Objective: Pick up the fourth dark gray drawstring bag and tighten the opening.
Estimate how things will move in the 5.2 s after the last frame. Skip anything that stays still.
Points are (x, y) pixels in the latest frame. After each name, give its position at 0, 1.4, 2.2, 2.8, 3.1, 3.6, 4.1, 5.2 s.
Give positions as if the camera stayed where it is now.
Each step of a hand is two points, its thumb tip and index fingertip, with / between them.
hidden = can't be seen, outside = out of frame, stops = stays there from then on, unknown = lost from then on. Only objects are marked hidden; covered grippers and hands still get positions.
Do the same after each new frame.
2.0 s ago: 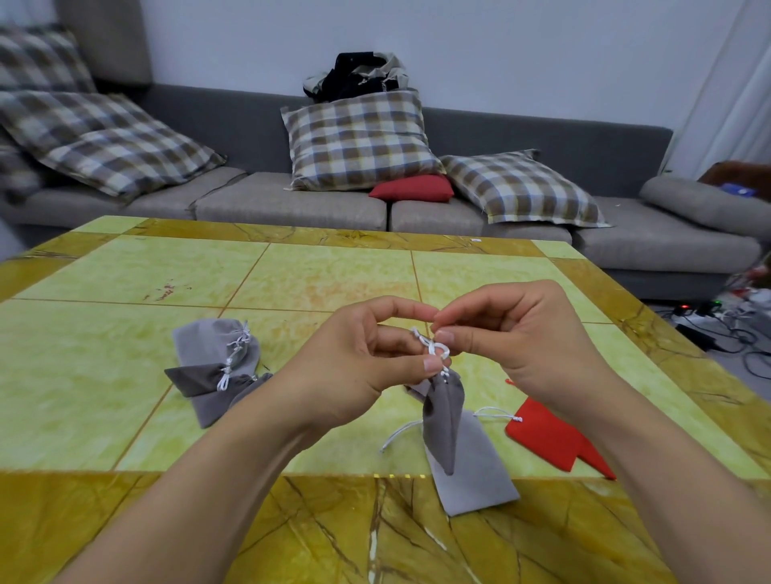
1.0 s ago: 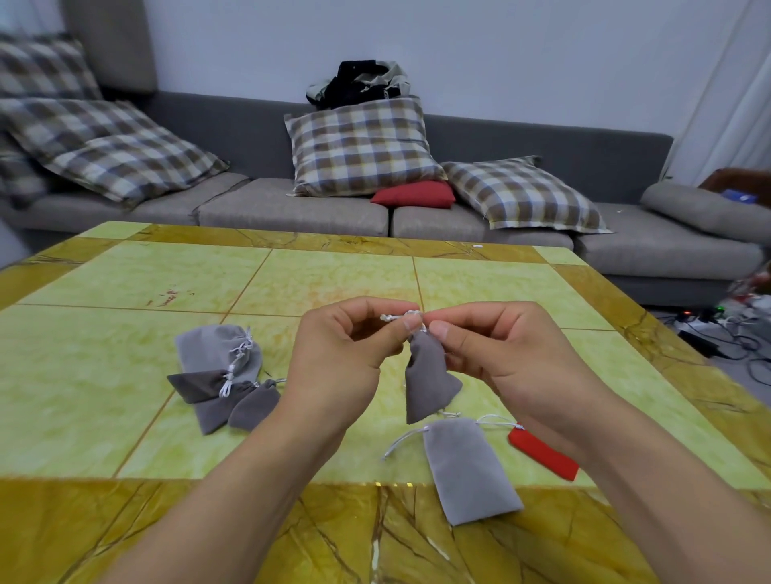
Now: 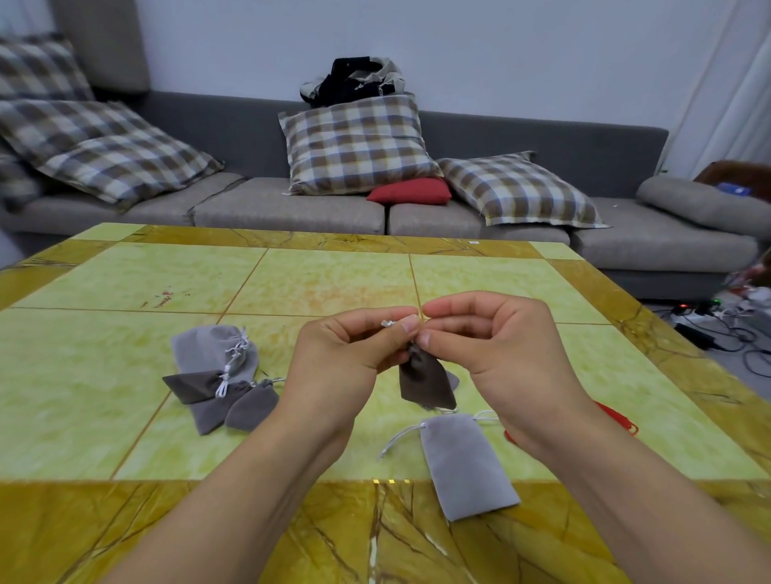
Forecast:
dark gray drawstring bag: (425, 378) (437, 363) (441, 366) (428, 378) (417, 393) (430, 395) (408, 392) (405, 396)
left hand: (412, 325)/(418, 315) (414, 321)/(425, 295) (411, 320)/(423, 307) (420, 325)/(431, 313) (412, 317)/(422, 304) (424, 331)/(432, 318) (418, 327)/(424, 316) (419, 323)/(424, 301)
right hand: (420, 338)/(427, 313) (426, 319)/(424, 319) (428, 319)/(435, 287) (431, 339)/(423, 297) (419, 335)/(423, 287) (426, 349)/(432, 296) (418, 346)/(431, 298) (424, 327)/(428, 305)

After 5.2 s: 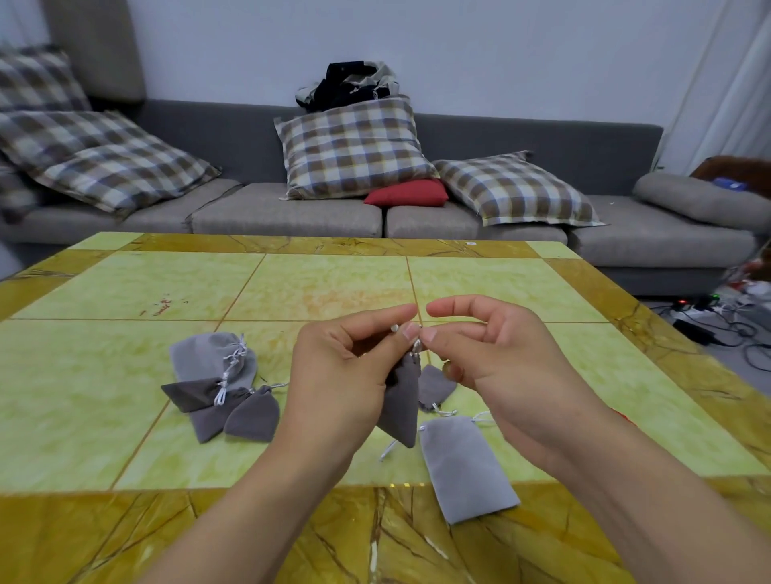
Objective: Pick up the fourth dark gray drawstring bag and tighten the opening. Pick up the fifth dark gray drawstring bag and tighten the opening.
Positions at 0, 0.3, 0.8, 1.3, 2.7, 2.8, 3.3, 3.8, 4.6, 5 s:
dark gray drawstring bag: (401, 400) (413, 400) (427, 394) (438, 394) (415, 392) (412, 395) (424, 392) (419, 383) (391, 348) (341, 386)
left hand: (414, 327)/(419, 305) (417, 330)/(419, 299) (424, 337)/(422, 310) (413, 338)/(418, 318) (420, 313)/(431, 307) (424, 319)/(429, 309) (419, 317)/(423, 297) (409, 315)/(420, 288) (373, 289)/(373, 264) (341, 357)/(353, 340)
right hand: (419, 331)/(423, 309) (422, 332)/(420, 326) (429, 330)/(423, 336) (422, 331)/(409, 354) (425, 313)/(423, 323) (422, 316)/(420, 323) (429, 311)/(418, 308) (432, 309)/(425, 315) (434, 304)/(425, 315) (456, 347)/(445, 337)

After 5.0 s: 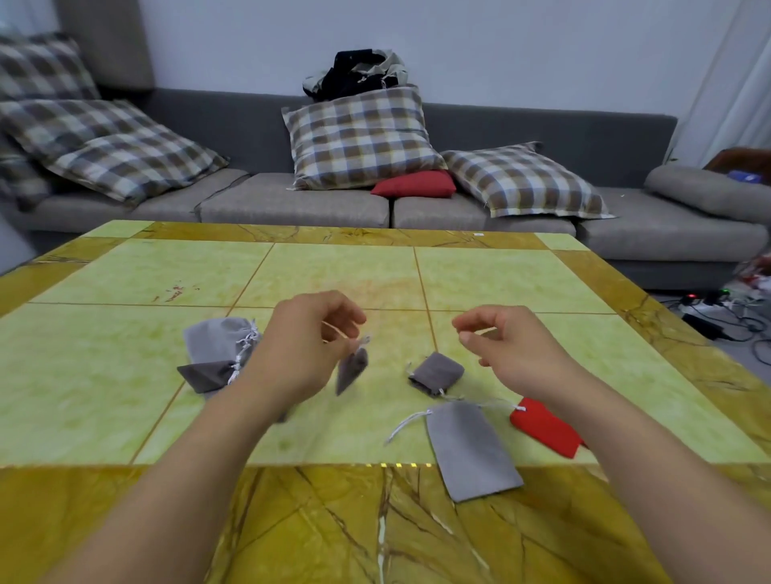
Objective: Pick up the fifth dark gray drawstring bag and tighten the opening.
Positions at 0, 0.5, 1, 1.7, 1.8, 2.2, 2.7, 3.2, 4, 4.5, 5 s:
dark gray drawstring bag: (352, 367) (315, 407) stops
dark gray drawstring bag: (436, 373) (429, 381) (424, 340) (422, 320) (433, 304) (414, 342) (434, 373) (429, 374) (421, 363) (434, 363) (458, 299)
left hand: (351, 341)/(363, 323) (359, 290)/(357, 285) (414, 337)/(413, 354) (360, 270)/(371, 306) (343, 258)/(351, 290) (355, 265)/(360, 286) (433, 343)/(441, 330) (410, 316)/(423, 316) (407, 326)/(407, 312) (412, 303)/(420, 282) (406, 300)/(414, 331)
right hand: (463, 333)/(453, 323) (434, 375)/(443, 372) (425, 317)/(414, 314) (461, 277)/(457, 283) (474, 272)/(468, 276) (452, 285)/(453, 288) (422, 305)/(416, 304) (438, 313)/(432, 312) (402, 354)/(407, 346) (425, 315)/(406, 316) (462, 286)/(437, 284)

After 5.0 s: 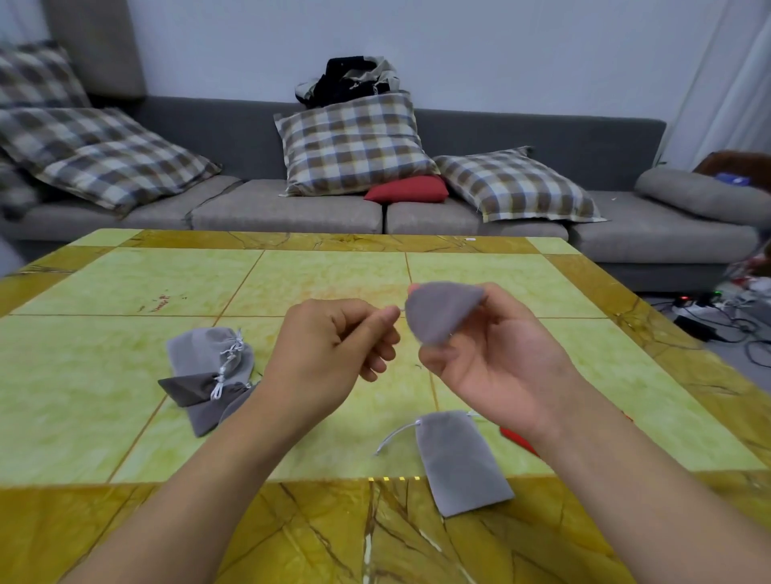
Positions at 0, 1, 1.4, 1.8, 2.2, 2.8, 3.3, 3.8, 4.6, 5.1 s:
dark gray drawstring bag: (438, 311) (424, 381) (440, 375) (432, 383) (418, 391) (419, 395) (421, 397) (393, 416) (443, 375) (417, 369)
left hand: (390, 311)/(397, 342) (393, 320)/(416, 342) (405, 333)/(421, 336) (394, 336)/(408, 334) (398, 344)/(404, 332) (396, 352)/(407, 346) (388, 359)/(399, 355) (395, 363)/(393, 338) (411, 334)/(419, 310) (400, 317)/(416, 317)
right hand: (445, 295)/(421, 294) (419, 314)/(421, 309) (412, 337)/(407, 330) (419, 326)/(411, 318) (412, 347)/(411, 357) (405, 343)/(406, 344) (395, 342)/(403, 345) (391, 358)/(392, 353) (420, 324)/(409, 334) (416, 324)/(403, 333)

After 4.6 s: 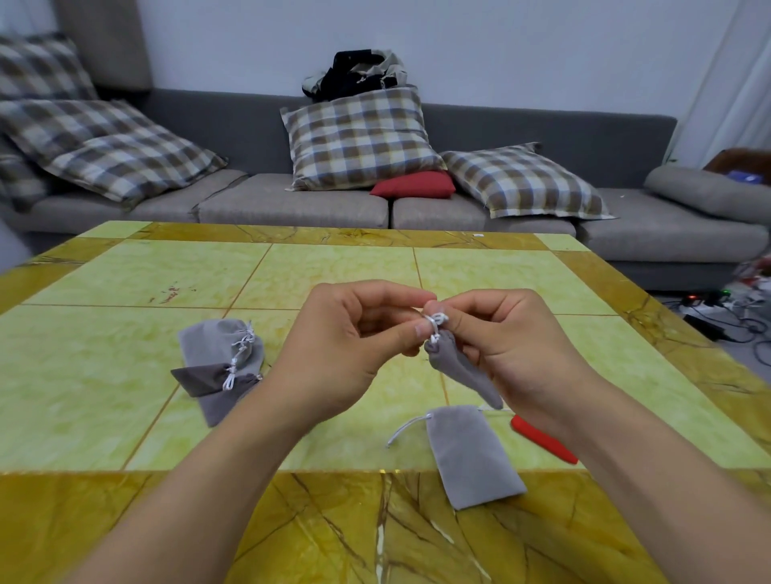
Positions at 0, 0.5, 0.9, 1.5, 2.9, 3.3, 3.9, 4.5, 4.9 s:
dark gray drawstring bag: (460, 367) (433, 361) (432, 372) (431, 379) (431, 368) (446, 371) (439, 371) (446, 367) (445, 369)
left hand: (427, 326)/(436, 302) (416, 309)/(432, 309) (409, 312)/(425, 309) (411, 318)/(420, 308) (419, 322)/(430, 313) (417, 321)/(425, 312) (413, 312)/(423, 300) (415, 319)/(425, 309) (431, 320)/(431, 304)
right hand: (438, 316)/(425, 326) (432, 317)/(418, 326) (418, 341)/(415, 331) (424, 329)/(404, 341) (427, 332)/(415, 339) (427, 322)/(426, 343) (426, 316)/(407, 336) (425, 310)/(417, 332) (431, 305)/(416, 324)

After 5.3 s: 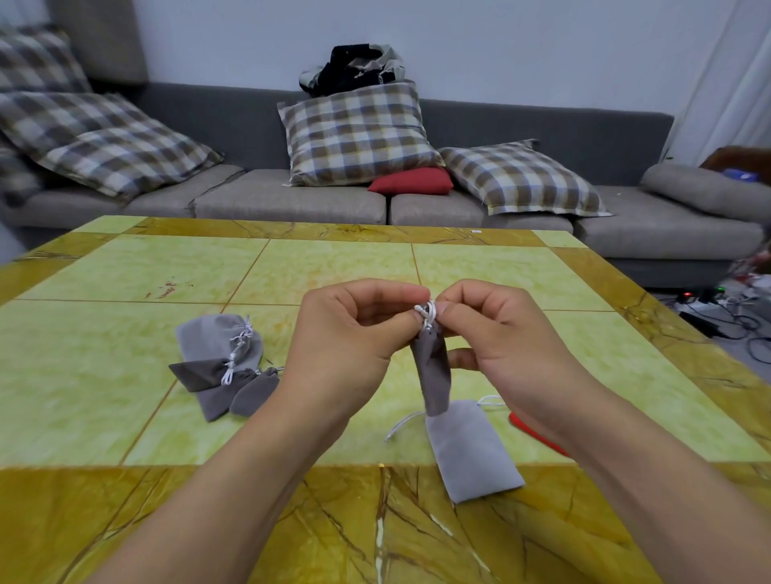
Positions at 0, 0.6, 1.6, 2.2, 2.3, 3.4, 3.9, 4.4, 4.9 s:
dark gray drawstring bag: (431, 365) (434, 341) (439, 333) (420, 343) (414, 342) (406, 353) (402, 362) (386, 354) (399, 351)
left hand: (420, 315)/(427, 298) (411, 293)/(414, 278) (424, 300)/(435, 274) (427, 296)/(436, 284) (421, 296)/(434, 284) (422, 297)/(430, 301) (421, 311)/(433, 314) (421, 303)/(433, 294) (421, 317)/(422, 294)
right hand: (433, 309)/(429, 330) (443, 291)/(435, 314) (456, 281)/(445, 304) (445, 290)/(429, 301) (447, 292)/(429, 302) (434, 298)/(429, 294) (433, 320)/(432, 314) (425, 304)/(422, 303) (427, 307)/(425, 302)

